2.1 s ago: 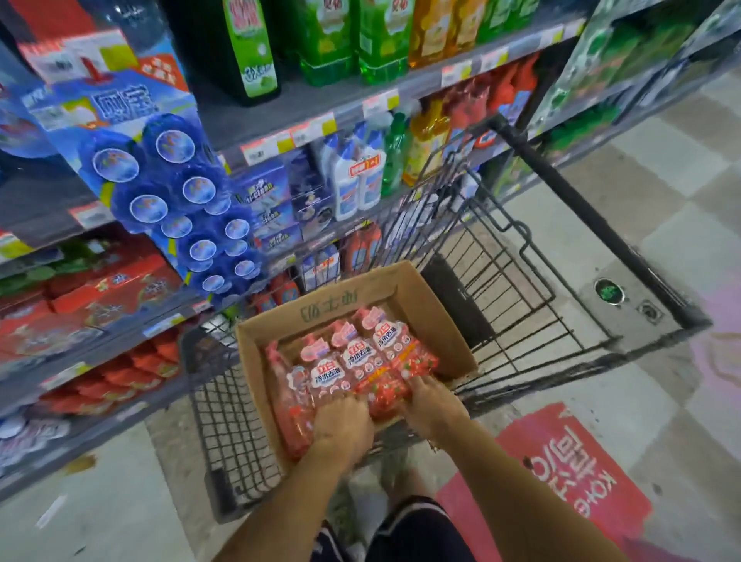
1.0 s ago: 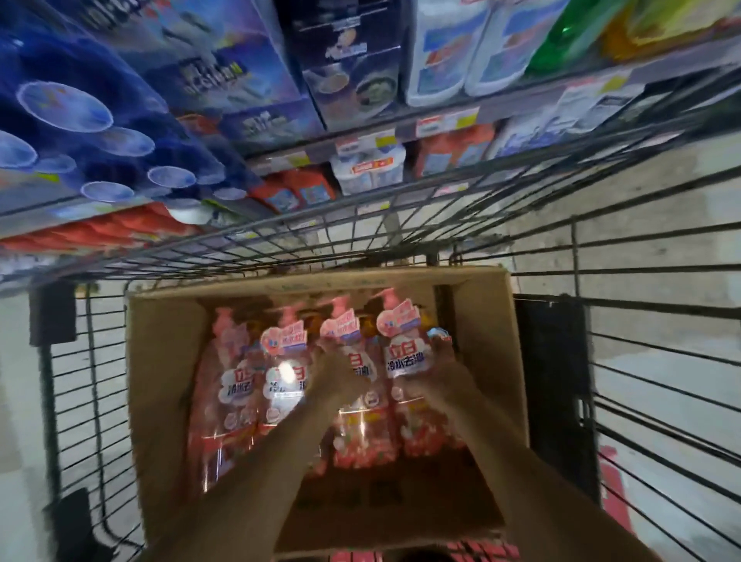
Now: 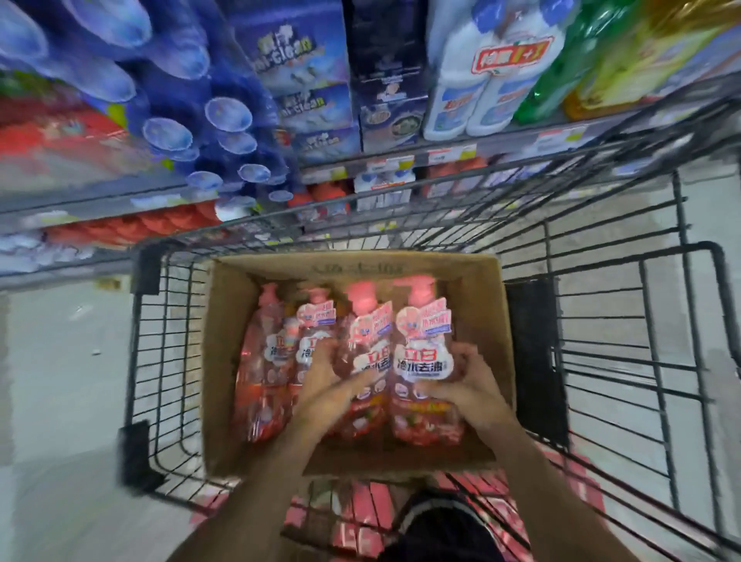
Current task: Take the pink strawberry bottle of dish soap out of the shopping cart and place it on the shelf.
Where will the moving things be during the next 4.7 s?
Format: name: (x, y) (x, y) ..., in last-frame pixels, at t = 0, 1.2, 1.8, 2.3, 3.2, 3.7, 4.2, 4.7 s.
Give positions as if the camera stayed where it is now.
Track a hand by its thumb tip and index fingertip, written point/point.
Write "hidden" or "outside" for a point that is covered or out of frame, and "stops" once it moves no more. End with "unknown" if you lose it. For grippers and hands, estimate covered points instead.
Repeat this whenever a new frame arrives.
pink pump bottle of dish soap: (366, 365) outside hidden hidden hidden hidden hidden hidden
pink pump bottle of dish soap: (425, 369) outside hidden hidden hidden hidden hidden hidden
left hand: (381, 383)/(349, 355) outside unknown
right hand: (416, 400)/(440, 361) outside unknown

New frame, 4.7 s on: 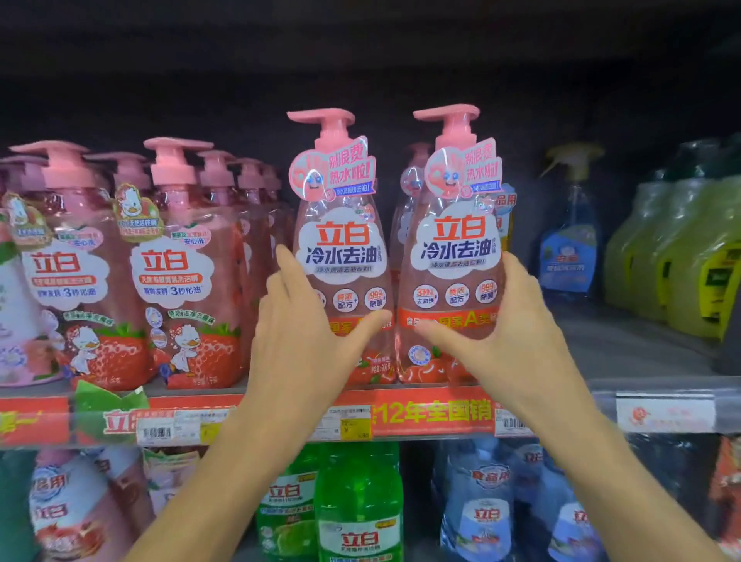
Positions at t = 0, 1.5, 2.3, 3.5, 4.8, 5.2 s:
pink pump bottle of dish soap: (452, 255) (460, 255) (458, 262) (429, 258) (566, 478) (566, 478)
left hand: (393, 307)/(281, 236) (377, 289)/(304, 236) (373, 338)/(341, 335) (376, 353)/(340, 368) outside unknown
right hand: (413, 328)/(479, 251) (413, 335)/(495, 259) (413, 335)/(496, 263) (413, 314)/(473, 263) outside unknown

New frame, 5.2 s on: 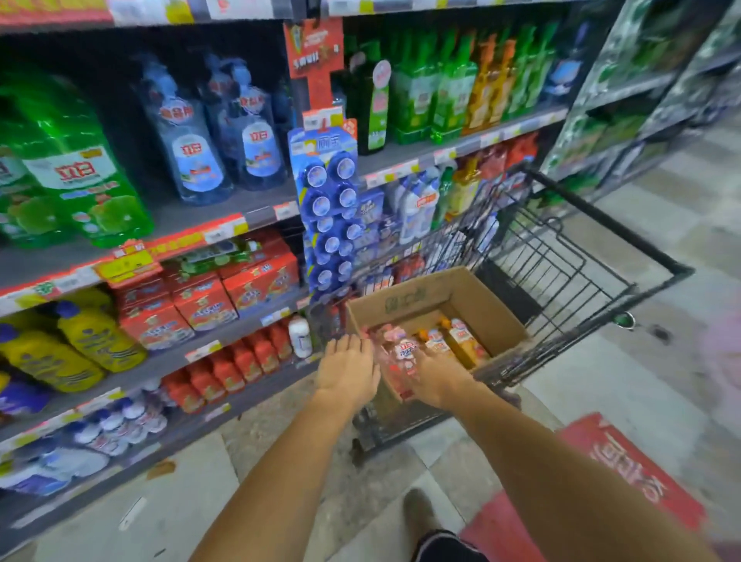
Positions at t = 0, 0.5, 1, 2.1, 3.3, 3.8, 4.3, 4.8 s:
pink pump bottle of dish soap: (380, 357) (380, 357) (380, 357) (412, 327) (90, 247) outside outside outside
pink pump bottle of dish soap: (403, 359) (403, 359) (403, 359) (440, 296) (244, 170) outside outside outside
left hand: (378, 359)/(364, 336) (415, 341)/(401, 320) (411, 341)/(395, 335) (426, 327)/(400, 308) (104, 255)/outside unknown
right hand: (405, 373)/(412, 353) (437, 350)/(441, 341) (421, 355)/(423, 343) (438, 344)/(440, 333) (242, 258)/(244, 175) outside outside outside

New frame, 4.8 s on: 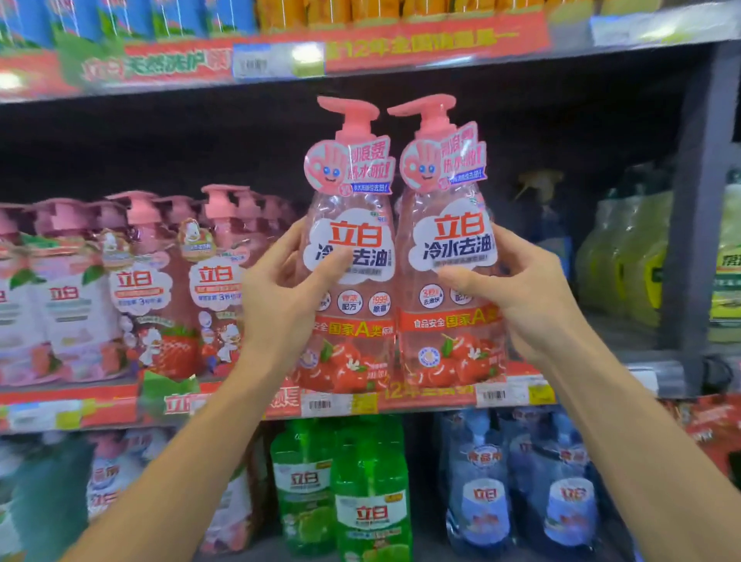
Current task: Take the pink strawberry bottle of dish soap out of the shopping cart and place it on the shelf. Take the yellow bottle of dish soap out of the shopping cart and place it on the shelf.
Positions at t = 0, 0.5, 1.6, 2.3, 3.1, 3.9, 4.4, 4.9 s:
pink pump bottle of dish soap: (348, 261) (358, 257) (345, 263) (346, 262) (347, 267) (370, 332) stops
pink pump bottle of dish soap: (449, 255) (439, 252) (431, 261) (427, 260) (428, 262) (454, 317) stops
left hand: (349, 253)/(332, 218) (359, 249)/(346, 225) (386, 314)/(305, 254) (380, 308)/(316, 254) (386, 340)/(321, 295) (399, 490)/(363, 423) outside unknown
right hand: (442, 275)/(450, 228) (436, 270)/(444, 234) (399, 315)/(454, 257) (398, 310)/(462, 256) (410, 309)/(454, 256) (425, 487)/(458, 420) outside unknown

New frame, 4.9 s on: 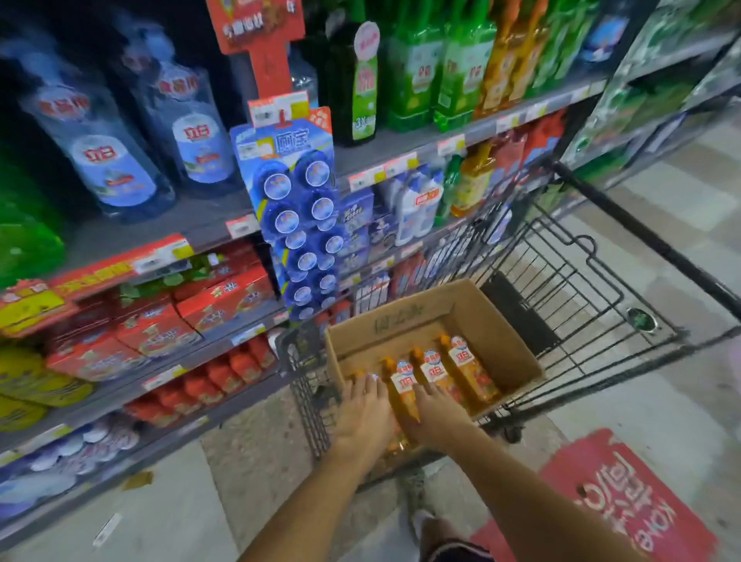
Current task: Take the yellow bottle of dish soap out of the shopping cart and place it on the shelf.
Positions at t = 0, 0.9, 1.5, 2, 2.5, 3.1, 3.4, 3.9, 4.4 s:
yellow pump bottle of dish soap: (361, 385) (361, 385) (384, 412) (397, 428) (396, 409) (378, 344) (334, 313) outside hidden
yellow pump bottle of dish soap: (405, 394) (405, 394) (415, 409) (423, 422) (429, 402) (418, 328) (393, 290) (149, 281) hidden
left hand: (391, 407)/(380, 375) (391, 393)/(367, 377) (397, 407)/(360, 394) (415, 436)/(384, 423) (413, 417)/(373, 409) (397, 354)/(352, 336) (361, 324)/(294, 299) outside unknown
right hand: (402, 413)/(413, 377) (408, 396)/(406, 370) unknown

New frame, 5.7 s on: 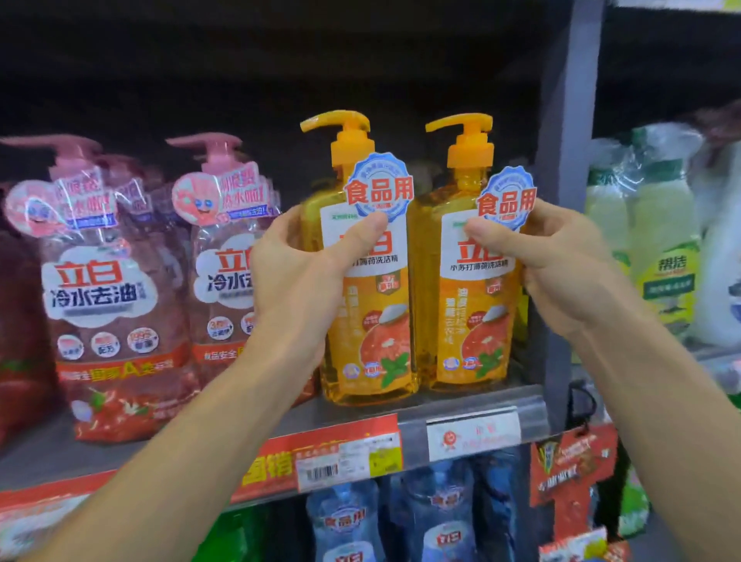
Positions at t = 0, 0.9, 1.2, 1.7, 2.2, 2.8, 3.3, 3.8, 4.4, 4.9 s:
yellow pump bottle of dish soap: (361, 278) (361, 291) (360, 289) (363, 288) (354, 276) (345, 266) stops
yellow pump bottle of dish soap: (472, 269) (464, 282) (460, 282) (466, 283) (462, 280) (453, 276) (448, 274) (431, 269) (410, 260) (406, 258)
left hand: (382, 219)/(348, 208) (374, 236)/(312, 217) (393, 265)/(294, 220) (412, 330)/(315, 251) (383, 310)/(316, 245) (355, 302)/(311, 242) (362, 316)/(318, 255) (424, 386)/(371, 397) (423, 401)/(361, 408) (420, 399)/(356, 408)
right hand: (474, 229)/(469, 209) (458, 231)/(488, 216) (427, 281)/(482, 243) (424, 333)/(495, 264) (428, 326)/(491, 263) (421, 318)/(476, 269) (419, 315)/(472, 269) (409, 306)/(458, 270) (392, 297)/(431, 262) (425, 320)/(430, 313)

